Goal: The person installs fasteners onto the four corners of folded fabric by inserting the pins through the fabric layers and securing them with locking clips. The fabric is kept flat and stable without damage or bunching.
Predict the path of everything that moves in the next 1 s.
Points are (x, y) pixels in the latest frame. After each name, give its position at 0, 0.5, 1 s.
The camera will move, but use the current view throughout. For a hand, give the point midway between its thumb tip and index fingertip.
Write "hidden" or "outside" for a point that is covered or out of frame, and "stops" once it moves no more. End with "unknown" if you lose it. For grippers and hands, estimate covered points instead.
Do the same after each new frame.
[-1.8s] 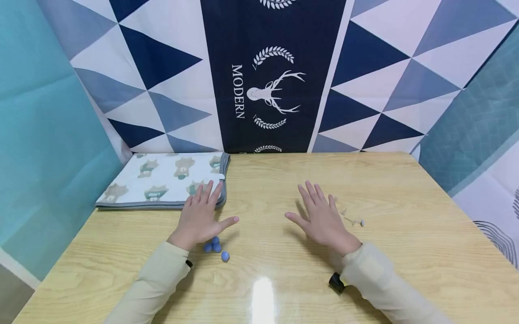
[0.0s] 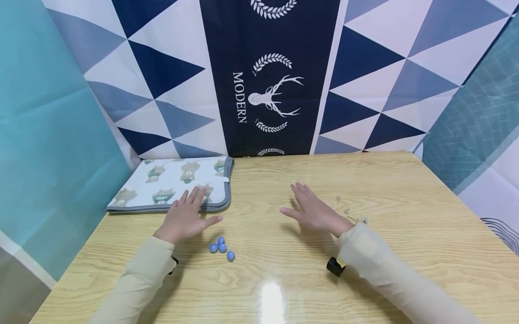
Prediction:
left hand: (221, 201) (214, 190) (204, 185)
right hand: (295, 196) (279, 182) (260, 179)

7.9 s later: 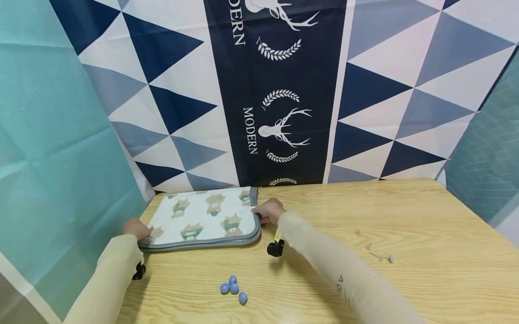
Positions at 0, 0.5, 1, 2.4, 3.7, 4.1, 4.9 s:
folded bear-print fabric: (204, 217) (213, 217) (223, 216) (251, 214) (270, 215) (274, 215) (280, 217)
right hand: (263, 212) (272, 212) (282, 212) (315, 211) (336, 211) (340, 212) (348, 215)

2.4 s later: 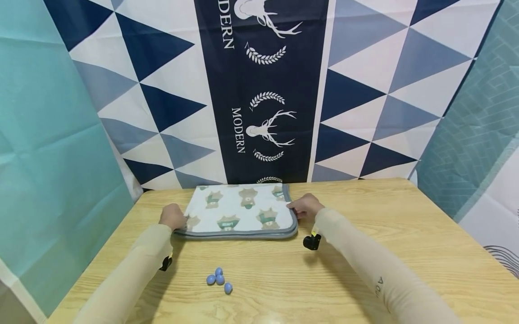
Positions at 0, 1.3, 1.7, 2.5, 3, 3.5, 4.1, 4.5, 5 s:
folded bear-print fabric: (238, 210) (256, 210) (260, 211) (266, 213) stops
left hand: (190, 220) (208, 221) (212, 223) (218, 225) (214, 216) (263, 206) (323, 228) (328, 239) (328, 237)
right hand: (299, 207) (318, 207) (322, 208) (329, 211) (332, 210) (346, 221) (346, 224) (342, 225) (342, 225)

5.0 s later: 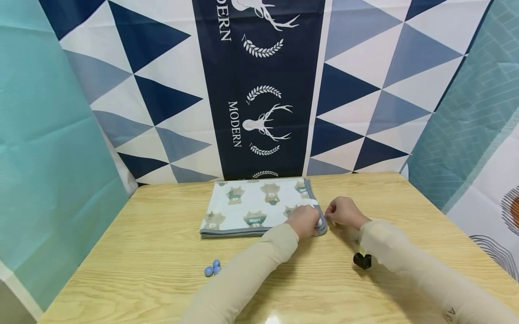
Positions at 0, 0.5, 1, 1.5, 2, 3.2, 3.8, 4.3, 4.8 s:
small fastener pin: (327, 217) (324, 212) (320, 206) (312, 206) hidden hidden hidden hidden hidden
left hand: (324, 230) (322, 225) (319, 215) (311, 193) (313, 193) (315, 194) (293, 199) (247, 254) (234, 277)
right hand: (337, 218) (333, 212) (330, 204) (322, 206) (320, 202) (319, 189) (324, 198) (315, 197) (316, 198)

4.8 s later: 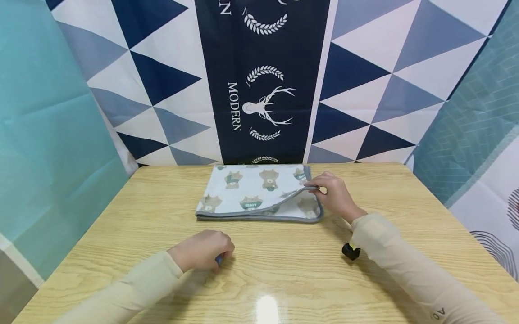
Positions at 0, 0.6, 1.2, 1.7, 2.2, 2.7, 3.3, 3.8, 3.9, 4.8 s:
blue locking clip: (219, 260) (264, 209) (293, 183) (298, 180) (299, 180) (302, 185) (304, 182) stops
left hand: (227, 263) (274, 210) (303, 181) (307, 178) (308, 179) (312, 185) (259, 190) (237, 210) (242, 209) (303, 197)

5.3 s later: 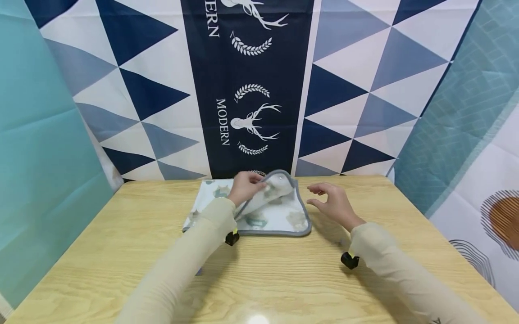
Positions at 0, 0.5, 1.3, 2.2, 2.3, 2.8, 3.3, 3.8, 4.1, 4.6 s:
small fastener pin: hidden (324, 231) (321, 232) (317, 224) (317, 220) (298, 204) hidden hidden hidden hidden
left hand: (274, 183) (247, 181) (268, 187) (302, 224) (301, 216) (290, 191) (292, 191) (293, 195) (281, 203) (213, 270)
right hand: (317, 195) (329, 199) (329, 232) (328, 224) (327, 219) (308, 204) (299, 198) (298, 191) (298, 197) (299, 199)

